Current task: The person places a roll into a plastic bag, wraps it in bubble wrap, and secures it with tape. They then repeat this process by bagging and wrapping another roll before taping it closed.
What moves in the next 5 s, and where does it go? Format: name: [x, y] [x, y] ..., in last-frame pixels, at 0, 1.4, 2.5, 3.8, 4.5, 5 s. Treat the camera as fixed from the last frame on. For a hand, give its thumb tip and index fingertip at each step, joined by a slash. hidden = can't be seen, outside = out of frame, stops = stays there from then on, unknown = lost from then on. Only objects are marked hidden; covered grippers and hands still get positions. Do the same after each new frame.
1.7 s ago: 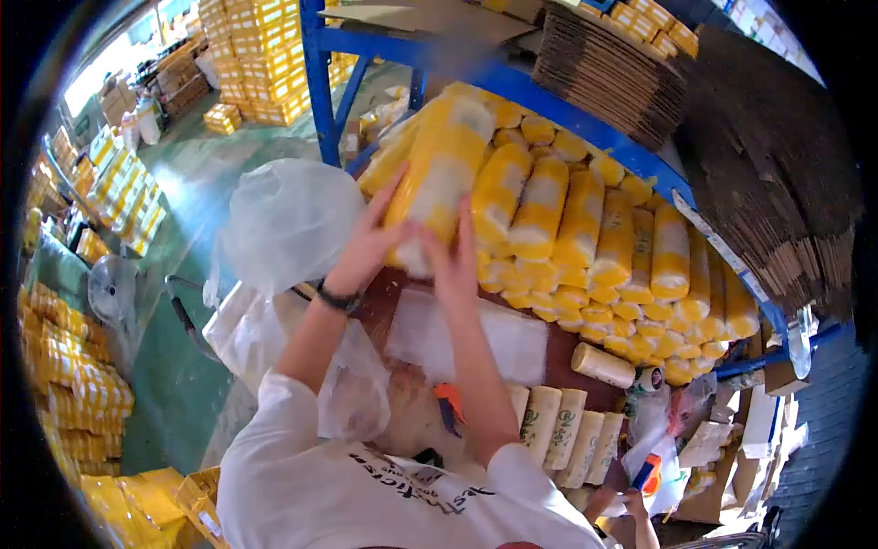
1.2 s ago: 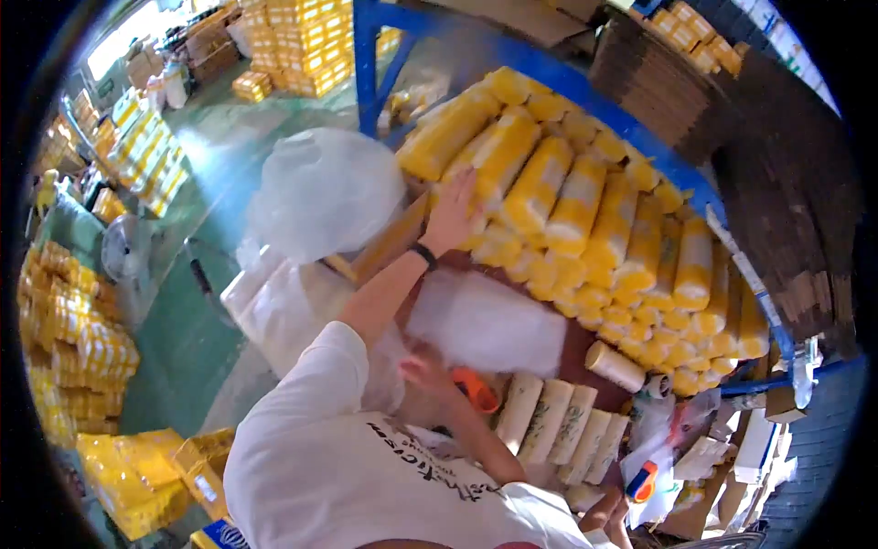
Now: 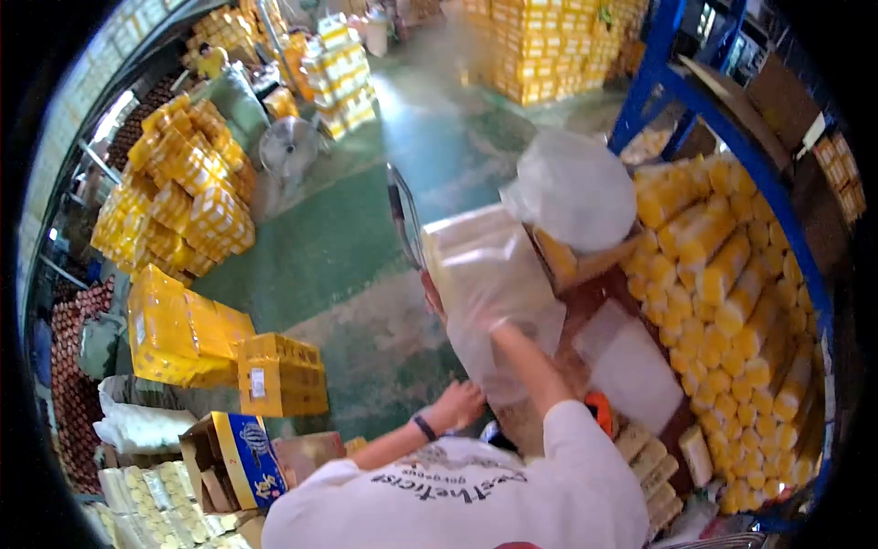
large plastic bag of rolls: [490, 285] [492, 279] [486, 258] [484, 248] stops
cream roll: hidden [552, 371] [572, 392] [581, 428] [573, 409] [567, 408]
bubble wrap sleeve: hidden hidden hidden [547, 308] [511, 360] [509, 367]
left hand: [477, 411]/[483, 398] [490, 363]/[495, 347] [490, 232]/[486, 210] [513, 308]/[512, 305] [528, 419]/[535, 397] [504, 381]/[503, 370]
right hand: [467, 301]/[465, 287] [578, 376]/[553, 375] [577, 410]/[567, 407] [583, 454]/[578, 449] [563, 431]/[587, 412] [550, 414]/[584, 392]

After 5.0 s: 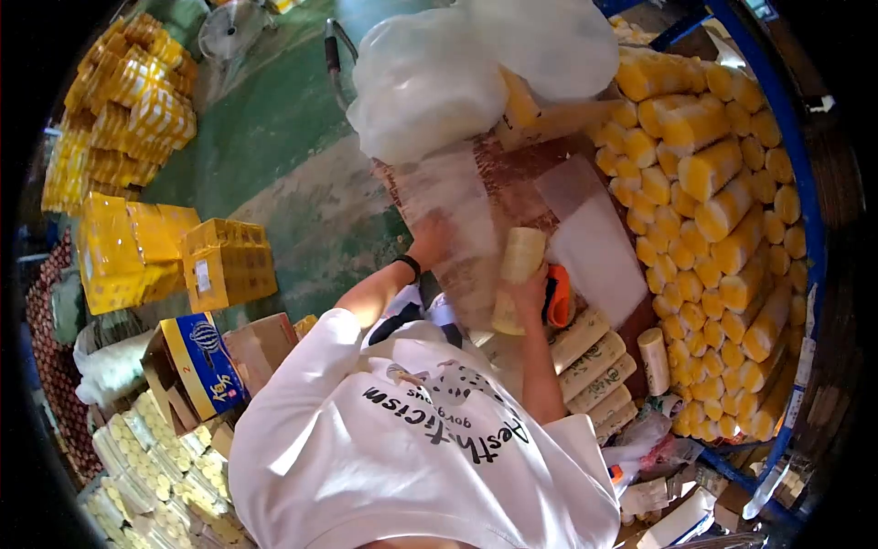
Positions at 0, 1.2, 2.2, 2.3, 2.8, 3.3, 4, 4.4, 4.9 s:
cream roll: [519, 279] [465, 275] [473, 284] [470, 281] [473, 294] [479, 275] [478, 261] [481, 259] [474, 263]
bubble wrap sleeve: [453, 226] [455, 222] [489, 255] [487, 254] [482, 285] [476, 281] [476, 267] [478, 270] [471, 267]
left hand: [448, 242]/[446, 229] [447, 234]/[448, 234] [447, 276]/[450, 270] [439, 288]/[438, 282] [451, 271]/[449, 281] [463, 251]/[460, 243] [324, 378]/[326, 376] [334, 248]/[335, 235] [459, 327]/[467, 314]
right hand: [499, 284]/[540, 263] [484, 234]/[488, 229] [500, 297]/[499, 295] [486, 308]/[489, 302] [527, 303]/[523, 315] [509, 271]/[518, 265] [510, 252]/[513, 251] [508, 268]/[512, 239] [520, 293]/[497, 276]

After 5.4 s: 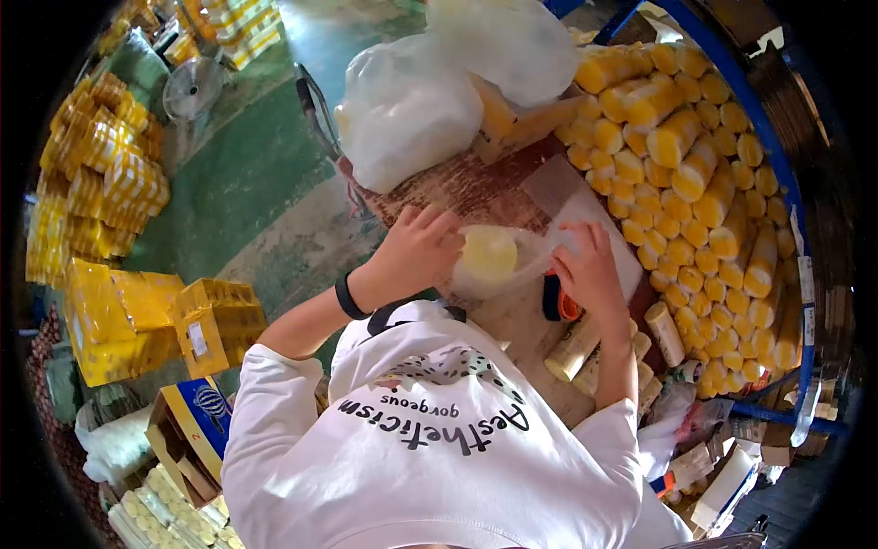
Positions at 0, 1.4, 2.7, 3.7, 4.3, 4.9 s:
cream roll: [487, 257] [478, 272] [488, 290] [492, 286] [489, 261] [491, 232]
bubble wrap sleeve: [499, 259] [490, 276] [488, 290] [485, 282] [491, 250] [497, 229]
left hand: [453, 263]/[453, 243] [461, 263]/[463, 234] [441, 272]/[445, 265] [479, 277]/[491, 259] [488, 264]/[511, 273] [473, 248]/[494, 222]
right hand: [557, 260]/[563, 256] [485, 273]/[488, 266] [533, 290]/[535, 288] [534, 277]/[533, 280] [506, 306]/[505, 301] [481, 281]/[485, 275]

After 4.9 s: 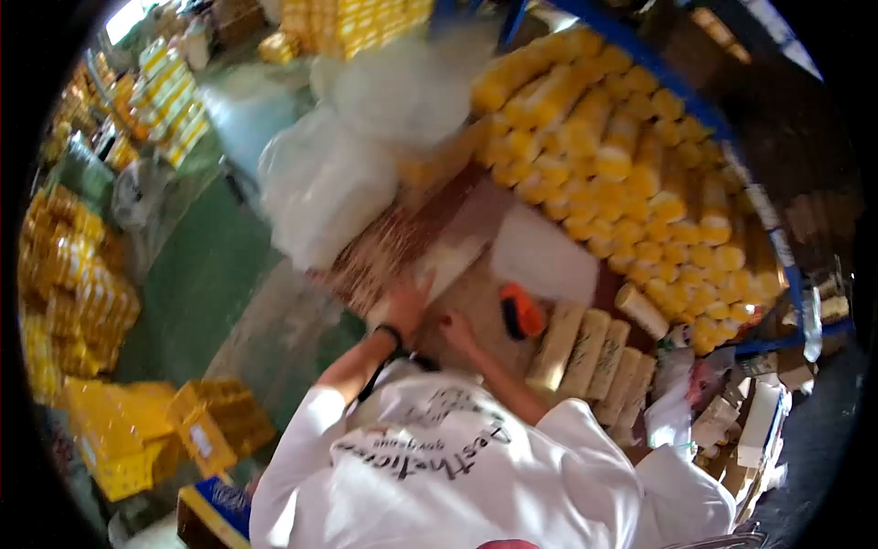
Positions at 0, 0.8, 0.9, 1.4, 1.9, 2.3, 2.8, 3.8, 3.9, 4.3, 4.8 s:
cream roll: [432, 277] [426, 289] [426, 290] hidden hidden hidden hidden [410, 294] stops
bubble wrap sleeve: [438, 272] [433, 287] [433, 289] hidden hidden hidden hidden [409, 294] stops
orange and blue tape dispenser: [520, 312] [525, 292] [531, 286] [466, 291] [424, 312] [408, 319] [401, 328] [390, 337] [391, 339] [421, 349] [436, 345]
left hand: [420, 297]/[430, 268] [409, 316]/[424, 290] [397, 321]/[406, 295] [378, 304]/[394, 266] [388, 299]/[396, 278] [356, 298]/[374, 288] [370, 307]/[354, 299] [375, 329]/[376, 323] [370, 337]/[376, 337] [385, 410]/[395, 413] [390, 403]/[399, 403]
right hand: [438, 324]/[440, 318] [516, 309]/[538, 297] [521, 302]/[546, 290] [471, 317]/[480, 298] [449, 335]/[445, 321] [437, 339]/[423, 326] [419, 351]/[416, 333] [388, 360]/[385, 330] [385, 359]/[382, 329] [406, 345]/[401, 326] [421, 349]/[417, 321]

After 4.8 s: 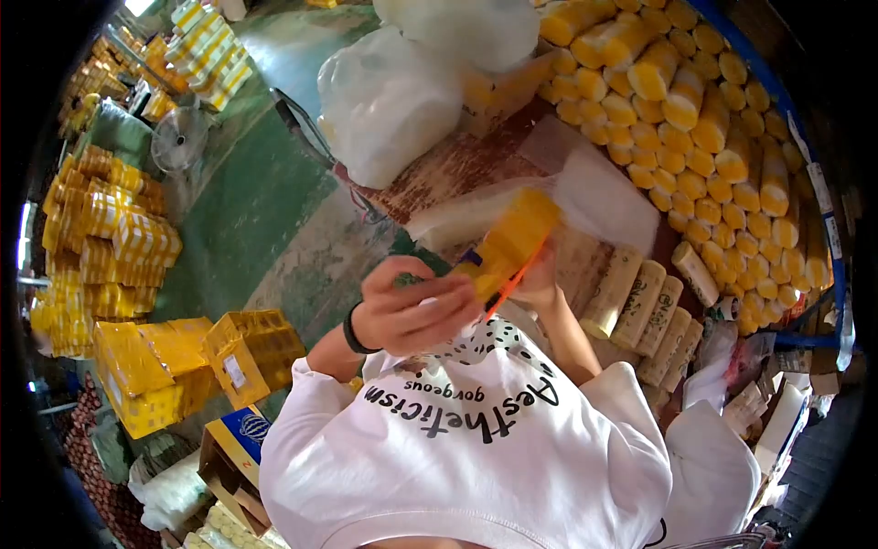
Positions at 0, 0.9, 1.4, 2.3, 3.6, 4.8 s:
bubble wrap sleeve: [469, 220] [469, 220] [469, 220] [469, 220] [485, 206] [485, 205]
orange and blue tape dispenser: [508, 257] [465, 304] [474, 270] [465, 250] [463, 274] [469, 252]
left hand: [462, 305]/[474, 304] [416, 227]/[414, 220] [425, 111]/[426, 111] [440, 166]/[439, 166] [441, 221]/[438, 209] [446, 260]/[433, 217]
right hand: [491, 260]/[488, 231] [474, 342]/[477, 318] [480, 292]/[477, 288] [472, 250]/[464, 273] [465, 270]/[466, 283] [473, 250]/[481, 268]

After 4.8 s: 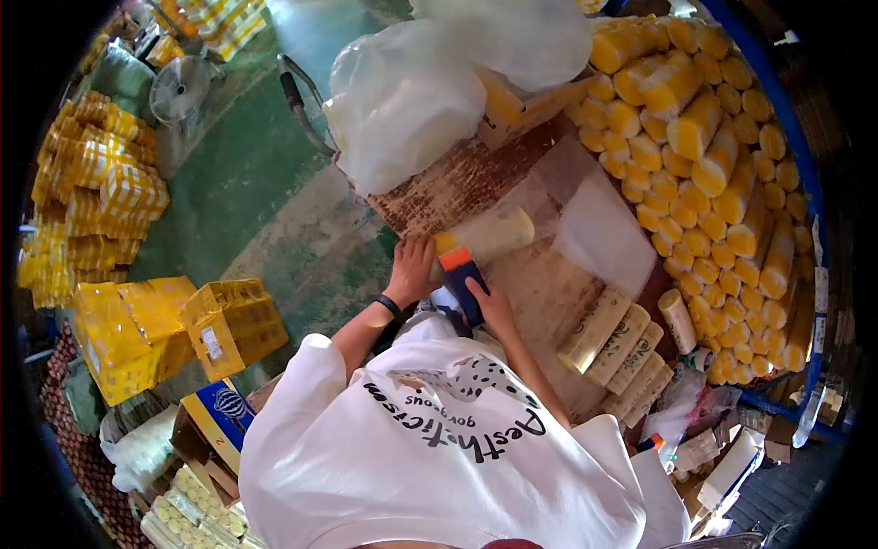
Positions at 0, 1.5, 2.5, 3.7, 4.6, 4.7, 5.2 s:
cream roll: [483, 239] [465, 195] [460, 218] [459, 209] [502, 270] [495, 263] [486, 257]
bubble wrap sleeve: [488, 236] [471, 192] [465, 214] [465, 206] [502, 270] [495, 263] [483, 256]
orange and blue tape dispenser: [464, 281] [450, 237] [468, 291] [513, 293] [555, 297] [540, 299] [506, 309]
left hand: [439, 283]/[433, 240] [426, 236]/[419, 194] [428, 262]/[419, 218] [430, 239]/[428, 210] [474, 286]/[505, 261] [463, 263]/[496, 256] [485, 308]/[501, 297]
right hand: [468, 283]/[473, 298] [450, 229]/[459, 247] [469, 285]/[477, 289] [511, 310]/[516, 304] [541, 321]/[558, 308] [529, 321]/[553, 308] [507, 338]/[520, 320]

